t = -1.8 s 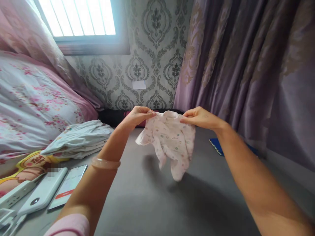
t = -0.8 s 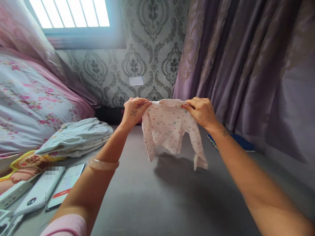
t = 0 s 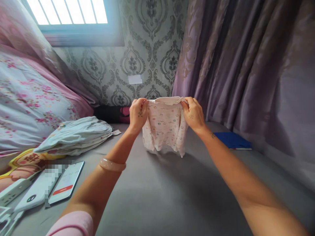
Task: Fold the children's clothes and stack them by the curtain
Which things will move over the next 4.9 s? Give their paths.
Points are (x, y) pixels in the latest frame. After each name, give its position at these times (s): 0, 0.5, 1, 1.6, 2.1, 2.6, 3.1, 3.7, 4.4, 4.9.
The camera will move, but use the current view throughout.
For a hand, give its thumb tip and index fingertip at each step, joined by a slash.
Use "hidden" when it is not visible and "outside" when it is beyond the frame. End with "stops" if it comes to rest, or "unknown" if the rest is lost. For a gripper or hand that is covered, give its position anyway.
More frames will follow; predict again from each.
white patterned child's long-sleeve shirt: (165, 125) (160, 130) (161, 151) (161, 183) (160, 168) (160, 164) (163, 162) (162, 161) stops
left hand: (147, 102)/(149, 103) (137, 105)/(139, 102) (127, 113)/(132, 110) (150, 146)/(148, 148) (148, 139)/(147, 141) (147, 138)/(145, 137) (170, 142)/(174, 141) (177, 145)/(176, 141) (180, 149)/(178, 142) (181, 150)/(178, 142)
right hand: (182, 100)/(181, 101) (183, 107)/(183, 102) (194, 121)/(188, 119) (171, 146)/(171, 148) (168, 139)/(168, 140) (168, 134)/(170, 137) (182, 136)/(183, 144) (200, 144)/(203, 147) (209, 146)/(208, 144) (215, 151)/(212, 151)

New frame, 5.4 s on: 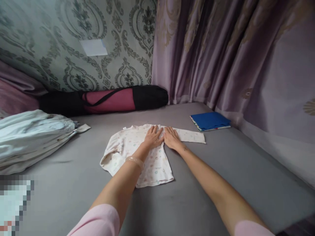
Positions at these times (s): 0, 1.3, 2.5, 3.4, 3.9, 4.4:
left hand: (165, 137)/(162, 128) (150, 140)/(151, 134) (117, 136)/(115, 136) (68, 148)/(65, 146) (74, 153)/(62, 160) (66, 148)/(65, 150)
right hand: (166, 132)/(166, 127) (155, 132)/(157, 125) (123, 136)/(128, 129) unknown

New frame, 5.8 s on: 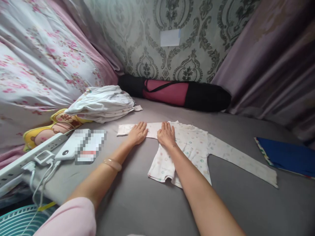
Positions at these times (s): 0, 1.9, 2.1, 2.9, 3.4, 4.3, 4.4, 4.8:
left hand: (147, 130)/(145, 124) (146, 173)/(152, 176) unknown
right hand: (161, 129)/(163, 123) (229, 199)/(218, 201) (224, 198)/(218, 203) (180, 175)/(179, 158) (214, 207)/(202, 204) (222, 198)/(215, 192) (221, 198)/(214, 194) (224, 181)/(221, 189)

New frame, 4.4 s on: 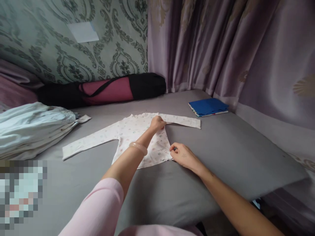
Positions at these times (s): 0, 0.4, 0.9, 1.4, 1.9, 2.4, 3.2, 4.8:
left hand: (163, 124)/(164, 128) (163, 134)/(163, 131) (165, 173)/(174, 165) (112, 148)/(116, 146) (111, 139)/(116, 138) unknown
right hand: (173, 152)/(169, 153) (172, 140)/(172, 146) (152, 138)/(150, 129) (161, 156)/(154, 148) (159, 159)/(157, 164) (152, 132)/(147, 130) (171, 170)/(160, 159) (178, 97)/(178, 94)

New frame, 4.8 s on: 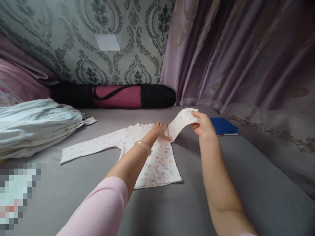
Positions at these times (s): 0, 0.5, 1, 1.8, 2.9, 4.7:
left hand: (172, 142)/(168, 127) (161, 135)/(158, 122) (141, 126)/(139, 125) (138, 132)/(139, 124) (142, 135)/(141, 130) unknown

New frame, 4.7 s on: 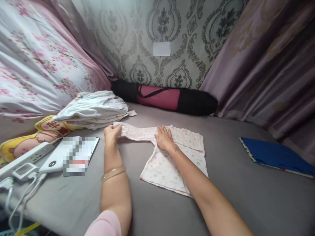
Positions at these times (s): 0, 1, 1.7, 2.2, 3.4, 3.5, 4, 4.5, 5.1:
right hand: (156, 134)/(159, 128) (191, 129)/(181, 130) (195, 138)/(197, 133) (200, 140)/(197, 137) (189, 143)/(194, 137) (191, 143)/(197, 138) (181, 139)/(185, 133) (161, 132)/(163, 127) (178, 135)/(183, 130)

